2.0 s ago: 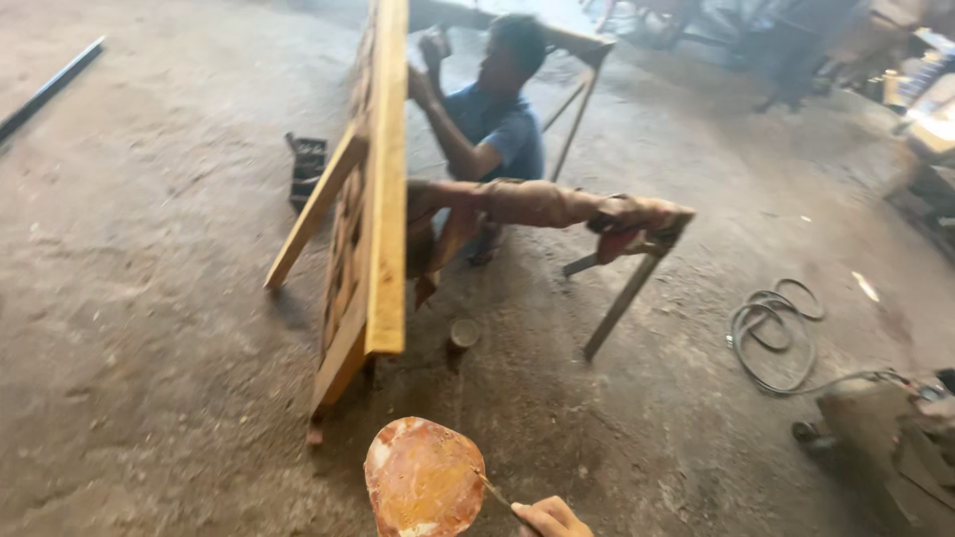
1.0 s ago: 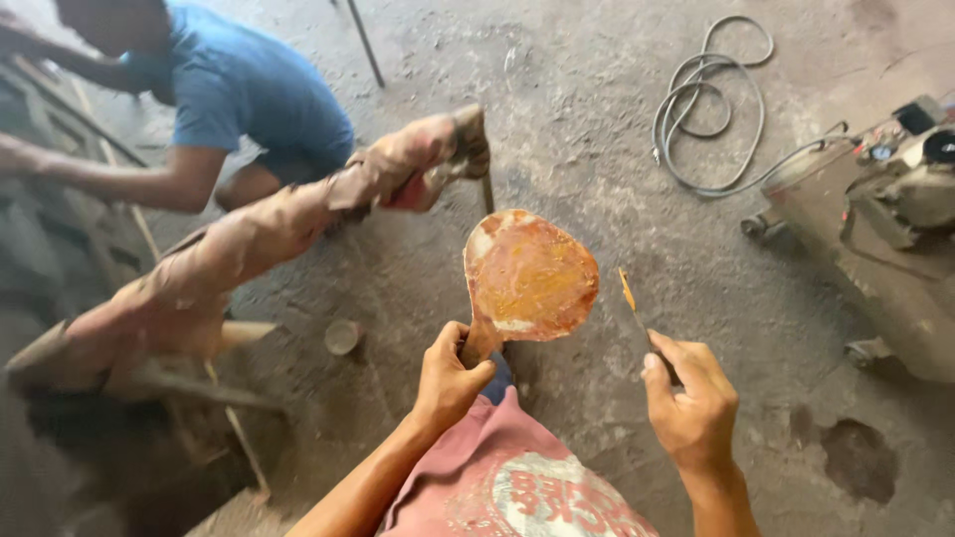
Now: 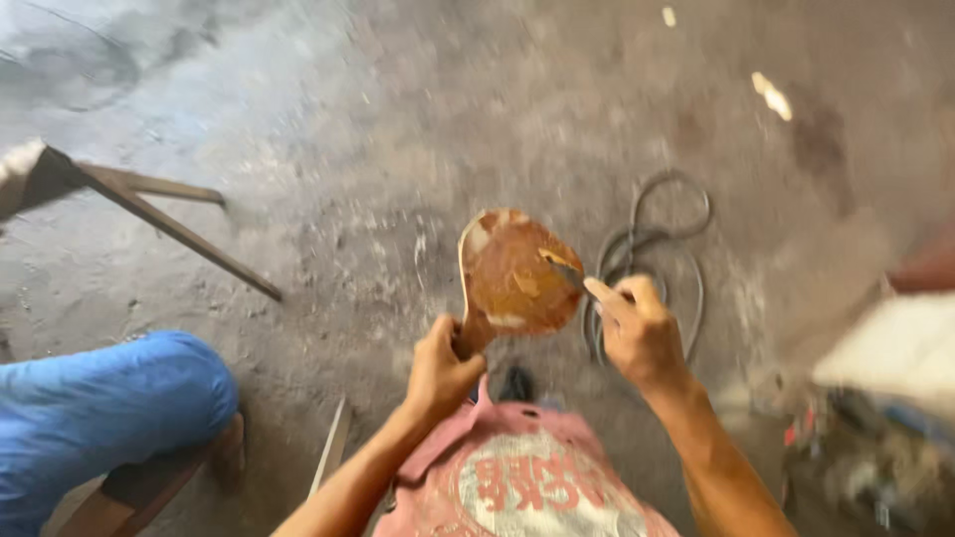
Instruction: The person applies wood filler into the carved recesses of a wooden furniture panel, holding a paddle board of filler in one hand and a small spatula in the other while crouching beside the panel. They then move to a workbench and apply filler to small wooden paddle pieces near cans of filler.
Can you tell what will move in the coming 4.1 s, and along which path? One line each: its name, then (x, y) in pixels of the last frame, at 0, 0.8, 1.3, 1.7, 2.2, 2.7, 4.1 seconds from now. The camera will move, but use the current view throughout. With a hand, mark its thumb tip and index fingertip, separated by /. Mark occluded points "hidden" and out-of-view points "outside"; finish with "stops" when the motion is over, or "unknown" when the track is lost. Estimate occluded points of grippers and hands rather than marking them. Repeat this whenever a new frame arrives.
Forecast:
wooden paddle board with filler: (518, 276) outside outside outside outside outside outside
small spatula: (571, 276) outside outside outside outside outside outside
left hand: (480, 351)/(465, 336) outside outside outside outside outside outside
right hand: (600, 307)/(592, 281) outside outside outside outside outside outside

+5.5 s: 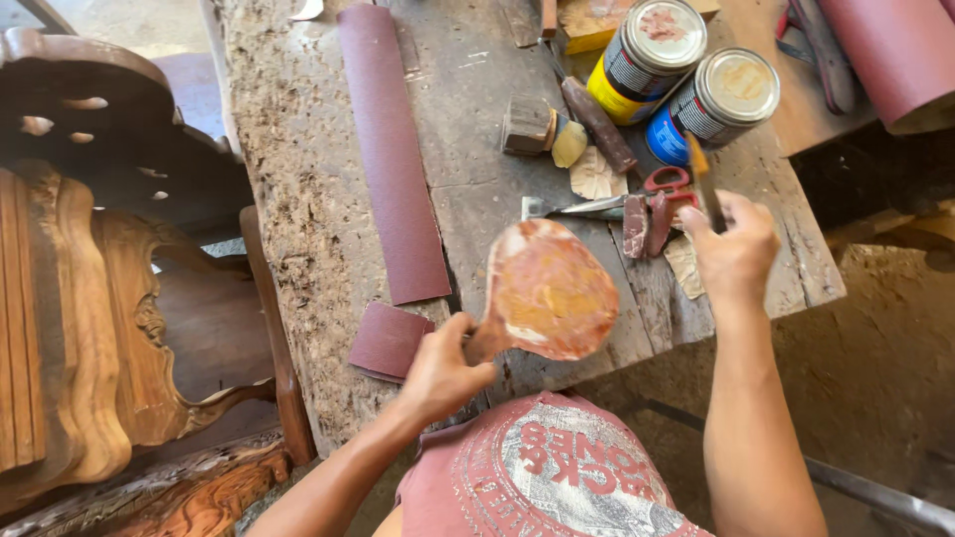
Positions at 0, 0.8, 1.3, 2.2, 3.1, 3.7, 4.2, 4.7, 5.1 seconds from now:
wooden paddle board with filler: (549, 292) (582, 305) stops
small spatula: (706, 186) (709, 198) (638, 199) (755, 150) (656, 127) (740, 209) (732, 220) (767, 178) (575, 153)
curled yellow-green sandpaper scrap: (569, 145) (569, 145) (569, 145) (569, 145) (569, 145) (569, 145) (602, 117) (591, 111) (433, 144)
crumpled cream paper scrap: (595, 175) (595, 175) (595, 175) (595, 175) (595, 175) (595, 175) (602, 183) (586, 169) (478, 183)
worn brown sandpaper scrap: (652, 224) (662, 214) (698, 187) (685, 170) (726, 205) (708, 213) (702, 215) (720, 176) (495, 182)
small mottled sandpaper scrap: (633, 227) (633, 227) (650, 225) (706, 219) (575, 208) (514, 209) (453, 210) stops
left hand: (487, 363)/(475, 338) (547, 231)/(547, 202) (579, 169)/(585, 170) (527, 166)/(538, 161) (563, 199)/(570, 149) (520, 204)/(526, 197) (590, 180)/(586, 157) (576, 160)/(562, 151) (437, 223)/(403, 168)
right hand: (679, 217)/(703, 205) (700, 226)/(718, 222) (632, 224)/(674, 208) (693, 177)/(685, 168) (630, 174)/(632, 159) (694, 238)/(727, 235) (692, 242)/(728, 227) (702, 209)/(710, 217) (564, 205)/(569, 184)

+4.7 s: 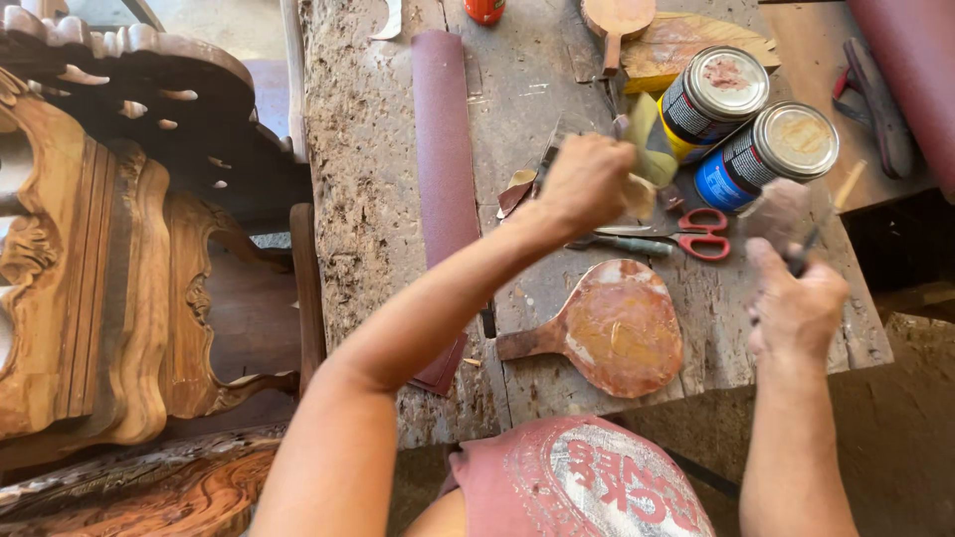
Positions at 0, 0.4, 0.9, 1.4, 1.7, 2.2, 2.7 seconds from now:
small spatula: (824, 221) (629, 177) (682, 305) (634, 337) (694, 324) (796, 400) (805, 434)
folded maroon sandpaper piece: (440, 367) (440, 367) (441, 351) (453, 264) (437, 197) (442, 226) hidden
curled yellow-green sandpaper scrap: (649, 139) (491, 155) (436, 136) stops
crumpled cream paper scrap: (637, 195) (527, 198) stops
worn brown sandpaper scrap: (776, 213) (547, 197) stops
left hand: (627, 186)/(614, 175) (484, 231)/(460, 175) (466, 386)/(441, 293) (465, 287)/(451, 217) (522, 256)/(512, 184) (775, 187)/(819, 119) (691, 129)/(739, 69)
right hand: (752, 246)/(759, 255) (614, 226)/(619, 208) (705, 329)/(708, 305) (667, 369)/(653, 342) (728, 359)/(711, 337) (807, 438)/(812, 421) (803, 468)/(806, 456)

